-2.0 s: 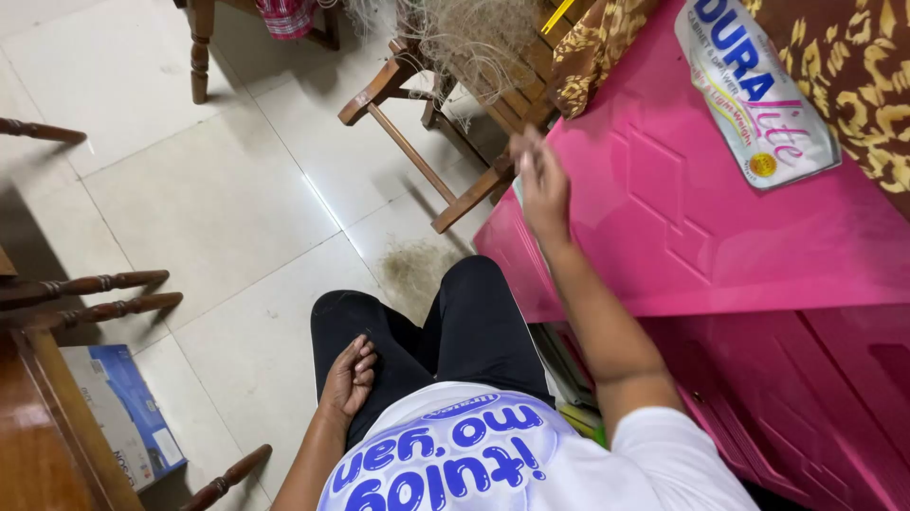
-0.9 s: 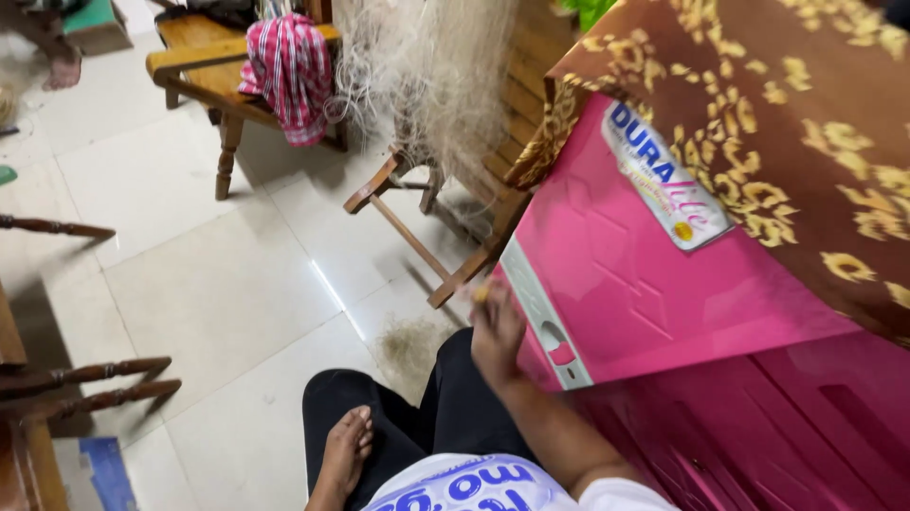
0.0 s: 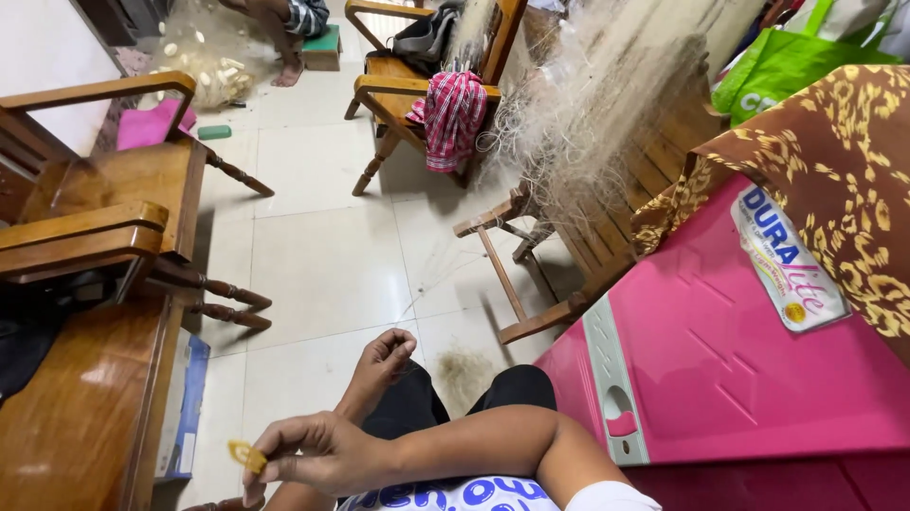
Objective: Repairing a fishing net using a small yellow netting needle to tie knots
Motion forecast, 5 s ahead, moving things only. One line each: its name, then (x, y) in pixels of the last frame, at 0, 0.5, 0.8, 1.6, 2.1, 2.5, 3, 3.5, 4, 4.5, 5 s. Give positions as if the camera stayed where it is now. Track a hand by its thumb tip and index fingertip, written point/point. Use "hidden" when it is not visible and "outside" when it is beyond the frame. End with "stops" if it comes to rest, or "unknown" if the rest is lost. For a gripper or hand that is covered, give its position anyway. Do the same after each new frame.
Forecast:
yellow netting needle: (247, 456) (503, 361) (600, 357) (572, 318) (589, 329) (582, 334) (538, 341) (477, 327) (479, 322) (466, 337) (495, 329)
clear fishing net line: (412, 309) (359, 294) (365, 323) (388, 361) (416, 371) (386, 328) (520, 333) (461, 348) (402, 362) (435, 357) (454, 341)
left hand: (411, 343)/(412, 348) (342, 293)/(355, 247) (389, 337)/(354, 268) (428, 369)/(356, 290) (445, 376)/(369, 290) (437, 349)/(374, 288) (346, 306)/(414, 294) (359, 313)/(438, 312) (361, 317)/(439, 320) (385, 322)/(451, 327) (393, 325)/(436, 317)
right hand: (263, 476)/(248, 473) (475, 379)/(484, 376) (581, 361)/(591, 356) (559, 339)/(560, 331) (577, 347)/(578, 342) (570, 351)/(571, 346) (529, 357)/(530, 350) (470, 345)/(461, 336) (472, 338)/(458, 335) (436, 357)/(440, 351) (458, 342)/(462, 342)

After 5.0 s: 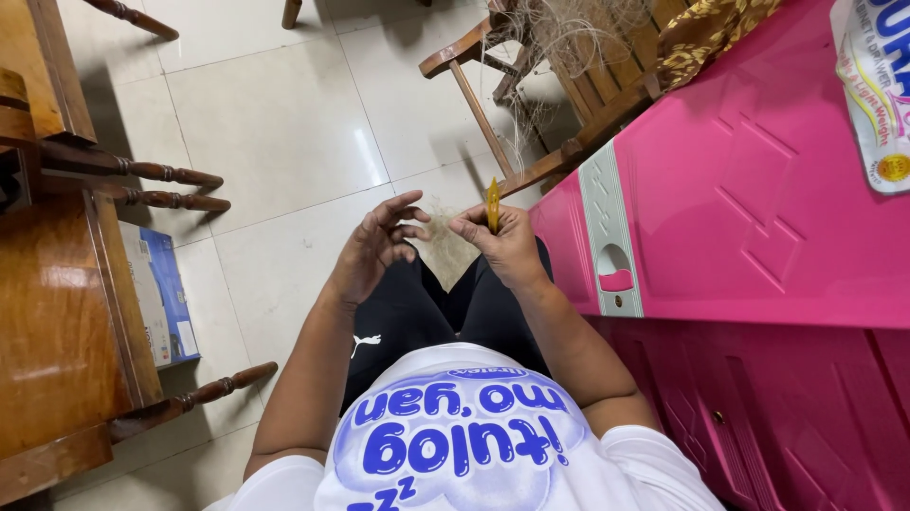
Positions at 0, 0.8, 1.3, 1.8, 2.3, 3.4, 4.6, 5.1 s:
yellow netting needle: (493, 207) (518, 211) (498, 218) (468, 215) (442, 246) (458, 258) (455, 250) (453, 246)
clear fishing net line: (444, 221) (453, 224) (445, 221) (412, 225) (419, 234) (433, 262) (436, 247) (435, 245)
left hand: (367, 214)/(417, 193) (470, 239)/(414, 178) (429, 215)/(435, 224) (396, 209)/(397, 219) (408, 214)/(407, 224) (416, 230)/(417, 250) (399, 225)/(407, 248) (407, 241)/(426, 236)
right hand: (448, 222)/(452, 222) (455, 212)/(463, 214) (447, 229)/(449, 226) (477, 223)/(459, 230) (447, 245)/(437, 241) (458, 247)/(454, 249) stops

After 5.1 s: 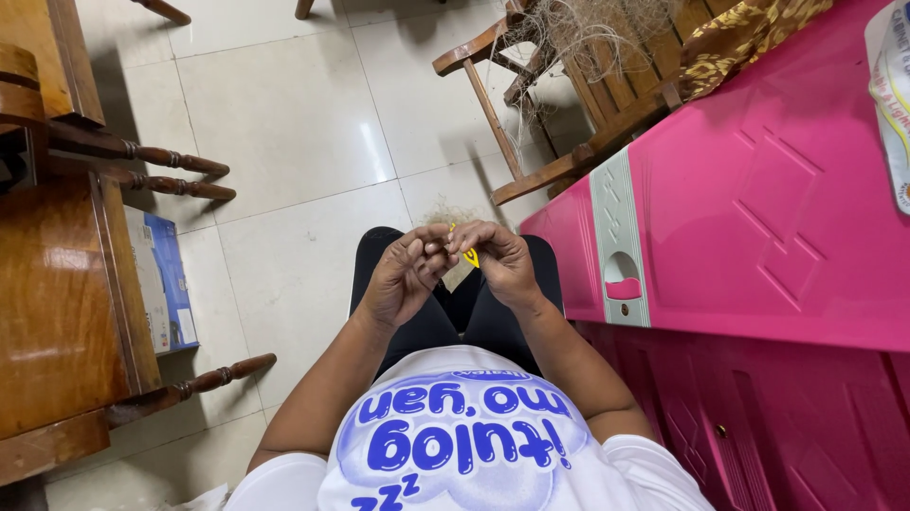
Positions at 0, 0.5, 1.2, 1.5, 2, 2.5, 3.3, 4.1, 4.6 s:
yellow netting needle: (465, 247) (468, 248) (471, 245) (465, 246) (456, 252) (457, 274) (471, 355) (492, 381) (550, 364)
clear fishing net line: (446, 244) (448, 245) (447, 244) (445, 242) (437, 236) (434, 261) (451, 320) (434, 313) (394, 317)
left hand: (418, 239)/(437, 235) (432, 249)/(433, 213) (428, 240)/(425, 247) (423, 240)/(427, 256) (412, 236)/(437, 222) (410, 258)/(427, 247) (438, 299)/(444, 294) (420, 308)/(429, 309) (360, 316)/(372, 322)
right hand: (464, 244)/(465, 252) (467, 245)/(468, 253) (465, 244)/(471, 249) (462, 247)/(467, 251) (453, 248)/(455, 255) (451, 273)/(457, 278) (466, 370)/(472, 360) (489, 394)/(501, 383) (543, 361)/(549, 363)

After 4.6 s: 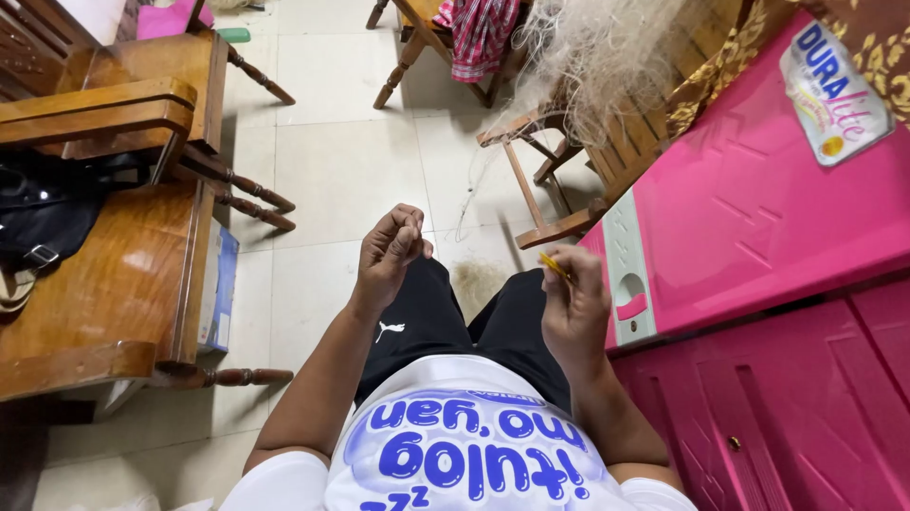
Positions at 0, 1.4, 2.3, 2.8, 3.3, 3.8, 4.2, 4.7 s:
yellow netting needle: (556, 267) (470, 324) (516, 317) (515, 319) (469, 272) (466, 277) (468, 361) (486, 314)
clear fishing net line: (434, 233) (430, 273) (455, 274) (453, 272) (452, 271) (454, 271) (453, 282) (466, 282)
left hand: (408, 226)/(416, 235) (425, 262)/(388, 256) (439, 261)/(414, 271) (442, 262)/(417, 271) (451, 271)/(419, 272) (461, 278)/(430, 275) (450, 258)/(422, 261) (462, 269)/(438, 270)
right hand: (550, 266)/(555, 263) (464, 327)/(466, 327) (509, 320)/(515, 313) (513, 319)/(517, 316) (468, 270)/(472, 270) (464, 283)/(485, 269) (470, 380)/(463, 381) (460, 309)/(460, 301)

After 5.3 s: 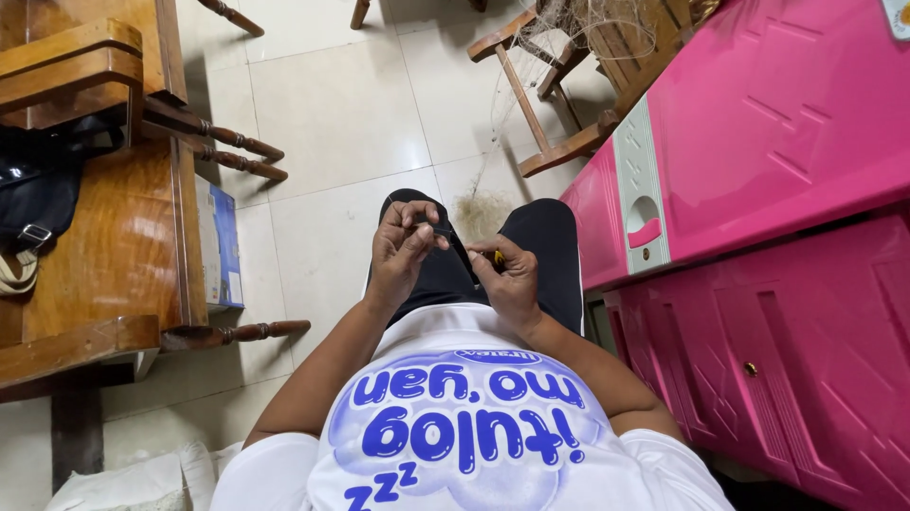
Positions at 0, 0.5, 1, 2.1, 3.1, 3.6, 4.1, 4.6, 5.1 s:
yellow netting needle: (499, 260) (484, 274) (478, 280) (458, 316) (439, 227) (433, 232) (442, 230) (523, 216) (549, 219)
clear fishing net line: (446, 236) (447, 234) (441, 236) (423, 229) (428, 229) (424, 234) (425, 221) stops
left hand: (425, 226)/(405, 227) (439, 230)/(409, 229) (438, 227)/(399, 226) (410, 214)/(376, 219) (427, 235)/(394, 224) (414, 232)/(399, 223) (423, 226)/(398, 226) (418, 225)/(391, 230) (407, 226)/(380, 229)
right hand: (467, 253)/(464, 247) (462, 272)/(447, 258) (465, 254)/(452, 239) (456, 311)/(452, 310) (432, 223)/(430, 221) (436, 230)/(442, 231) (445, 237)/(450, 236) (538, 229)/(552, 227) (564, 224)/(571, 225)

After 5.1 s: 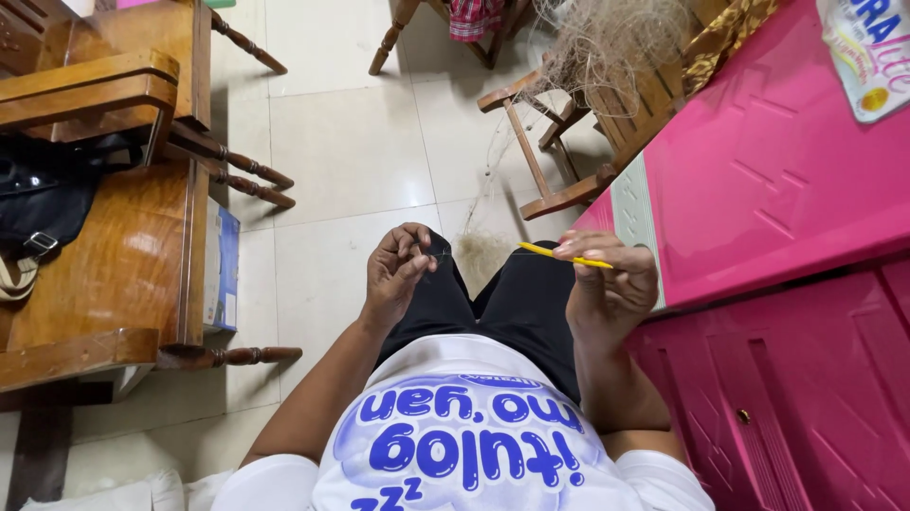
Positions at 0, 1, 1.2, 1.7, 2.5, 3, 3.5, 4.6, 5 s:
yellow netting needle: (566, 255) (529, 234) (517, 240) (492, 331) (463, 257) (460, 271) (474, 321) (445, 181) (450, 186)
clear fishing net line: (439, 255) (431, 240) (431, 239) (446, 251) (445, 258) (440, 264) (450, 268) (426, 255) (430, 257)
left hand: (424, 256)/(398, 257) (395, 249)/(406, 232) (401, 251)/(410, 237) (443, 244)/(414, 263) (433, 250)/(417, 267) (434, 247)/(417, 263) (441, 256)/(419, 267) (423, 260)/(411, 269) (430, 264)/(413, 268)
right hand: (580, 261)/(585, 262) (518, 239)/(500, 231) (518, 246)/(493, 237) (494, 322)/(472, 317) (464, 258)/(463, 250) (464, 274)/(457, 263) (471, 324)/(468, 321) (430, 222)/(432, 231) (437, 223)/(438, 234)

